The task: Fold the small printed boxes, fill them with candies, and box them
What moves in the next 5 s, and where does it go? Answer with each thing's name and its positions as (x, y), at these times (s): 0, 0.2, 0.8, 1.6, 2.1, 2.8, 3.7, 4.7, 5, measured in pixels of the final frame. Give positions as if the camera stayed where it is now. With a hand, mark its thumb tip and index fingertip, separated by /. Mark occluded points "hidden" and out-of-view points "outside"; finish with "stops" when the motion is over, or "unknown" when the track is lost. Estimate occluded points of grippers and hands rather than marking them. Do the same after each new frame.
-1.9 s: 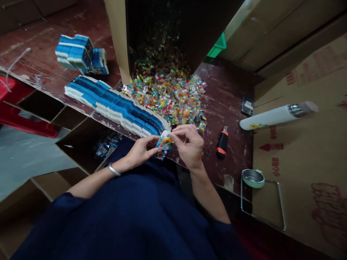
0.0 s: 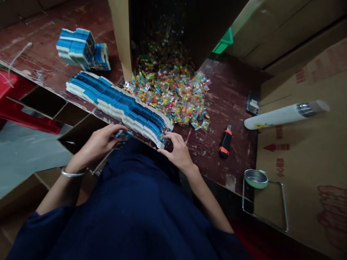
small blue printed box: (123, 135) (111, 148) hidden hidden hidden hidden hidden hidden hidden
small blue printed box: (166, 135) (167, 135) (158, 144) (159, 141) (157, 148) (158, 149) (159, 147) stops
left hand: (126, 139)/(130, 129) (125, 136)/(126, 127) (158, 149)/(165, 137) (160, 144)/(155, 126) (160, 146)/(154, 134) (159, 149)/(160, 138) (157, 150)/(157, 144) (167, 148)/(163, 139) (166, 146)/(162, 136)
right hand: (159, 148)/(163, 137) (164, 147)/(163, 144) (157, 157)/(161, 136) (164, 139)/(168, 130) (165, 137)/(169, 135) (164, 140)/(164, 146) (194, 129)/(193, 131) (167, 141)/(166, 136) (166, 138)/(165, 140)

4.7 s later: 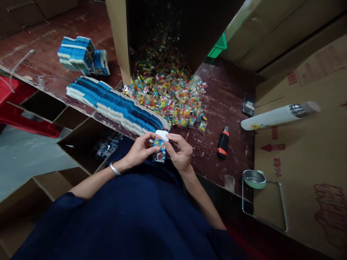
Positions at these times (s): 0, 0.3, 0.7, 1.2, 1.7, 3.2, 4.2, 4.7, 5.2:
small blue printed box: (159, 149) (160, 149) (156, 145) (151, 144) hidden hidden hidden hidden hidden
small blue printed box: hidden hidden hidden hidden (164, 135) (154, 147) (155, 150) (143, 160) (153, 148)
left hand: (164, 149)/(161, 141) (163, 148)/(160, 138) (159, 146)/(154, 133) (149, 140)/(150, 133) (142, 137)/(140, 138) (157, 147)/(158, 136) (157, 149)/(158, 136) (144, 156)/(145, 146) (152, 152)/(151, 149)
right hand: (165, 143)/(164, 138) (164, 140)/(163, 142) (159, 137)/(162, 138) (157, 145)/(158, 137) (168, 147)/(165, 148) (161, 142)/(162, 136) (160, 138)/(164, 143) (197, 125)/(199, 123) (198, 125)/(202, 125)

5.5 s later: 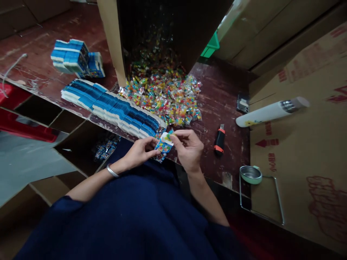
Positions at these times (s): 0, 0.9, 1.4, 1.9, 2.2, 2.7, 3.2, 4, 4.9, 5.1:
small blue printed box: (163, 147) (157, 150) (155, 149) (107, 151) hidden hidden hidden hidden hidden hidden
small blue printed box: hidden hidden hidden (160, 135) (161, 134) (161, 135) (157, 139) (192, 131) (155, 149) (157, 145)
left hand: (163, 153)/(160, 147) (160, 149)/(152, 138) (157, 151)/(158, 138) (115, 139)/(117, 130) (141, 144)/(139, 145) (150, 148)/(146, 150) (155, 134)/(156, 138) (171, 144)/(164, 129) (155, 155)/(163, 149) (156, 151)/(158, 153)
right hand: (172, 135)/(175, 135) (160, 140)/(163, 140) (159, 138)/(161, 143) (158, 148)/(159, 141) (163, 148)/(161, 148) (159, 146)/(159, 143) (163, 152)/(159, 153) (205, 144)/(206, 147) (156, 158)/(158, 152) (161, 150)/(167, 145)

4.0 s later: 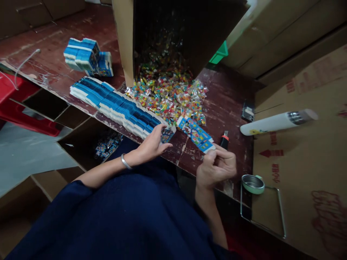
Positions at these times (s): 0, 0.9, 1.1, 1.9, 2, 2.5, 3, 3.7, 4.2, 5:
small blue printed box: (197, 135) (159, 150) (161, 147) (160, 153) (159, 154) (158, 150) (156, 152) (145, 158) (161, 144) (162, 150)
clear packet of colorful candies: hidden hidden hidden hidden hidden hidden hidden (204, 121) (175, 133) hidden
left hand: (174, 146)/(168, 131) (159, 156)/(167, 151) (160, 152)/(161, 154) (162, 154)/(162, 142) (161, 154)/(161, 144) (157, 151)/(158, 139) (158, 150)/(156, 140) (143, 156)/(145, 154) (158, 149)/(157, 145) (162, 149)/(160, 140)
right hand: (210, 149)/(210, 152) (159, 159)/(162, 153) (165, 151)/(171, 147) (166, 145)/(167, 143) (167, 145)/(166, 146) (162, 141)/(165, 142) (158, 150)/(160, 142) (205, 122)/(203, 121) (182, 135)/(180, 132) (166, 141)/(166, 142)

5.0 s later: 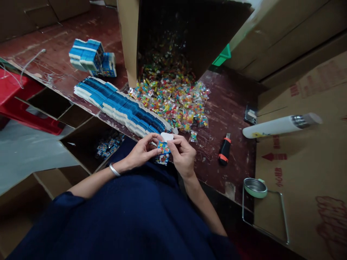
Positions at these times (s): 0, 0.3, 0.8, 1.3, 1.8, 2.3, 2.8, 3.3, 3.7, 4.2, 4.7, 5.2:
small blue printed box: (164, 151) (161, 150) (160, 149) (151, 152) (141, 149) hidden hidden hidden hidden hidden hidden hidden
small blue printed box: (169, 136) (169, 136) (169, 136) (169, 136) (169, 136) (165, 138) (168, 143) (160, 152) (157, 149) (152, 157) (157, 144) (157, 148)
left hand: (164, 150)/(162, 141) (163, 147)/(158, 138) (159, 150)/(161, 137) (152, 150)/(145, 140) (141, 151)/(141, 141) (126, 142)/(128, 135) (152, 152)/(150, 152) (164, 160)/(169, 146) (157, 153)/(166, 147) (157, 165)/(166, 160) (161, 147)/(158, 137) (157, 150)/(159, 135)
right hand: (168, 143)/(167, 143) (167, 141)/(168, 142) (164, 139)/(166, 144) (190, 136)/(192, 132) (192, 134)/(195, 135) (164, 146)/(170, 138) (173, 142)/(171, 142) (167, 152)/(167, 141) (159, 159)/(159, 147) (158, 158)/(164, 152) (162, 145)/(163, 142) (163, 143)/(162, 137)

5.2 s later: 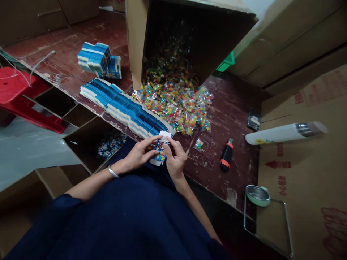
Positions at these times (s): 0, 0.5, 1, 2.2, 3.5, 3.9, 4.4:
clear packet of colorful candies: (199, 144) (199, 144) (199, 144) (174, 146) hidden hidden hidden
left hand: (159, 152)/(162, 137) (160, 153)/(155, 140) (159, 157)/(163, 140) (168, 157)/(165, 151) (163, 157)/(167, 141) (161, 156)/(160, 146) (135, 143)/(135, 139)
right hand: (166, 145)/(165, 139) (163, 142)/(165, 144) (164, 143)/(167, 149) (174, 144)/(175, 146) (166, 142)/(169, 144) (170, 146)/(164, 149) (164, 151)/(164, 148)

